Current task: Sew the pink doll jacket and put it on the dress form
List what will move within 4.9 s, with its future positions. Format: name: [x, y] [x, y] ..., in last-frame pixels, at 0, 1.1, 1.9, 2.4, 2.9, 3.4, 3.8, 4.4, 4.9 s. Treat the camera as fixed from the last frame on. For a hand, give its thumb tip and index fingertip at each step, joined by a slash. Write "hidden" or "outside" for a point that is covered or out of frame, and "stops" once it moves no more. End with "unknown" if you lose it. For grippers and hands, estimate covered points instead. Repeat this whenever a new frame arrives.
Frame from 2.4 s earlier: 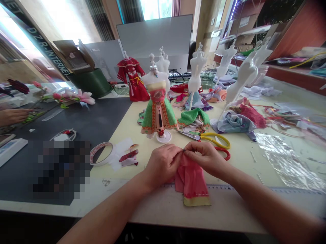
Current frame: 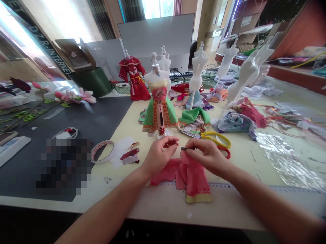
left hand: [176, 145]/[180, 140] [181, 149]/[183, 147] [181, 150]/[184, 150] [174, 147]/[178, 147] [182, 149]/[185, 146] [183, 152]/[187, 150] [185, 155]/[187, 153] [176, 151]/[182, 150] [180, 159]/[183, 158]
right hand: [188, 151]/[187, 156] [192, 150]/[189, 153] [195, 156]/[189, 159] [198, 160]/[193, 163] [187, 156]/[185, 155] [189, 160]/[185, 160] [194, 154]/[188, 155] [189, 154]/[187, 154] [190, 156]/[186, 157]

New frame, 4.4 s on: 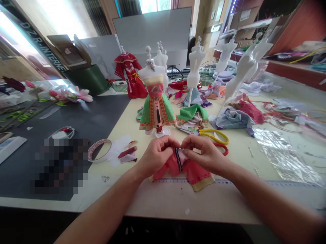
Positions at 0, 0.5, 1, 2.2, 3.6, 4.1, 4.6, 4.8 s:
pink doll jacket: [182, 167] [183, 170] [183, 170] [177, 161] [174, 163] [178, 176] [179, 177] [193, 143]
left hand: [173, 148]/[179, 147] [177, 156]/[181, 155] [171, 151]/[179, 154] [173, 154]/[176, 152] [165, 151]/[164, 151] [169, 161]/[163, 162] [168, 167]/[164, 167] [170, 130]/[171, 129]
right hand: [186, 151]/[184, 152] [187, 153]/[183, 154] [187, 153]/[182, 154] [188, 150]/[181, 147] [187, 144]/[180, 145] [190, 154]/[186, 154] [192, 154]/[193, 157] [208, 118]/[208, 121]

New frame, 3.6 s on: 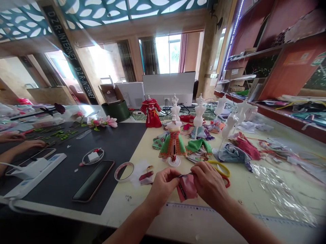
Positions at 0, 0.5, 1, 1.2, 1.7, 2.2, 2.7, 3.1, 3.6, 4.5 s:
pink doll jacket: [187, 186] [190, 197] [192, 197] [201, 173] [176, 106] [173, 123] [173, 125] stops
left hand: [182, 176]/[181, 177] [184, 184]/[180, 185] [184, 188]/[182, 189] [187, 163]/[188, 163] [164, 99]/[167, 98] [163, 116]/[164, 116] [163, 121]/[165, 121] [164, 123]/[166, 123] [167, 127]/[168, 126] [167, 126]/[168, 128]
right hand: [196, 173]/[191, 173] [198, 181]/[195, 181] [200, 181]/[201, 183] [209, 158]/[209, 159] [185, 99]/[184, 100] [180, 117]/[180, 120] [183, 120]/[182, 122] [183, 123]/[180, 123] [183, 127]/[178, 126] [181, 125]/[178, 124]

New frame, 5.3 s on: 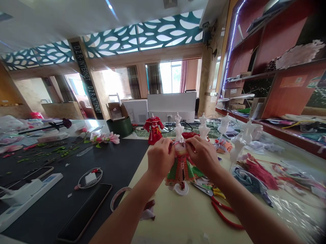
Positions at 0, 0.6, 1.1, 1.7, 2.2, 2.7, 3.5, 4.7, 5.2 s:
pink doll jacket: [178, 148] [174, 154] [176, 149] [181, 155] [177, 157] [177, 157] [181, 159] stops
dress form with green dress: [180, 165] [180, 166] [181, 166] [185, 171] [182, 172] [181, 173] [183, 175] [186, 173] [186, 173]
left hand: [172, 144]/[172, 146] [177, 141]/[176, 142] [169, 142]/[171, 142] [184, 153]/[181, 155] [181, 156]/[178, 147] [181, 159]/[178, 147] [177, 165]/[174, 153] [188, 169]/[186, 172] [184, 169]/[186, 173]
right hand: [187, 144]/[186, 144] [186, 145]/[185, 146] [188, 144]/[186, 146] [188, 146]/[187, 149] [188, 151]/[186, 151] [189, 163]/[184, 158] [192, 167]/[191, 162] [194, 168]/[191, 168] [195, 169]/[192, 169]

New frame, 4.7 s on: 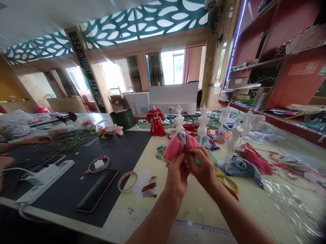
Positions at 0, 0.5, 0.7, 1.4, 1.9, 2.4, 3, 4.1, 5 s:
right hand: [191, 153]/[188, 153] [192, 154]/[189, 153] [192, 154]/[190, 154] [190, 159]/[186, 152] [191, 167]/[187, 152] [190, 168]/[186, 153] [190, 168]/[187, 153] [188, 156]/[186, 156] [187, 154]/[186, 157]

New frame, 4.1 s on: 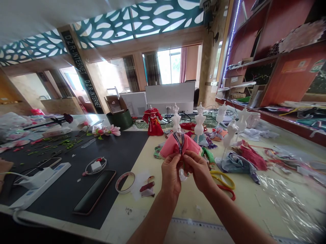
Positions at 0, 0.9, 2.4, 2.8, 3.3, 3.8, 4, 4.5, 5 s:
left hand: [182, 152]/[182, 155] [180, 154]/[180, 156] [182, 154]/[179, 158] [182, 154]/[180, 157] [181, 154]/[179, 156] [183, 153]/[183, 152] [182, 154]/[182, 155] [161, 156]/[162, 158] [155, 145]/[154, 147]
right hand: [184, 155]/[182, 154] [183, 153]/[182, 156] [181, 155]/[183, 157] [181, 156]/[182, 158] [184, 156]/[185, 158] [184, 160]/[179, 153] [183, 161]/[179, 153] [205, 160]/[206, 159] [207, 147]/[205, 149]

